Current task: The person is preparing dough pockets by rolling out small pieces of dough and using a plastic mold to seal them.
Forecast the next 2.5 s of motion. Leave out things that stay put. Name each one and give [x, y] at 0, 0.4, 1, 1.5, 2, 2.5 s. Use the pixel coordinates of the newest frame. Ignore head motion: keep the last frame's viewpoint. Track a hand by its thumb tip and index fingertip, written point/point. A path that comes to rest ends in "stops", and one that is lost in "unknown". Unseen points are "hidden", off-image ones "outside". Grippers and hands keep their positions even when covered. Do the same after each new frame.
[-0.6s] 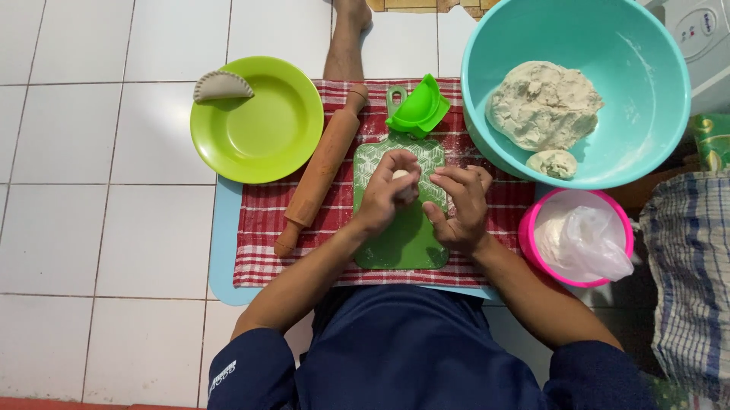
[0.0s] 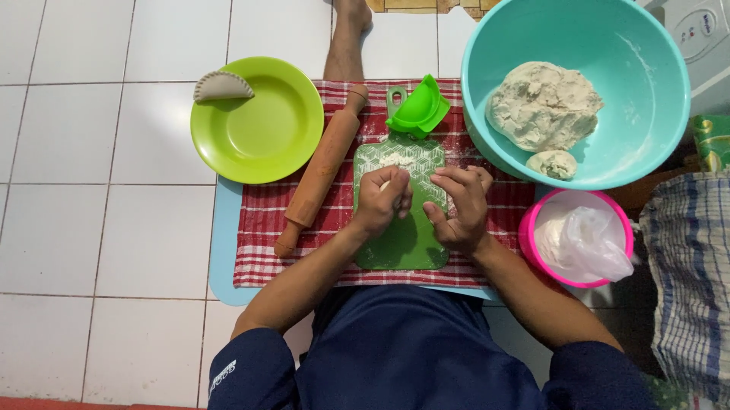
left hand: [406, 168]/[402, 197] [395, 175]/[405, 185] [411, 168]/[418, 182] [403, 176]/[405, 171] [407, 170]/[404, 199] [433, 186]/[428, 198]
right hand: [423, 205]/[432, 178] [424, 204]/[431, 178] [424, 204]/[431, 178] [422, 202]/[428, 180] [429, 197]/[441, 213] [411, 217]/[425, 181]

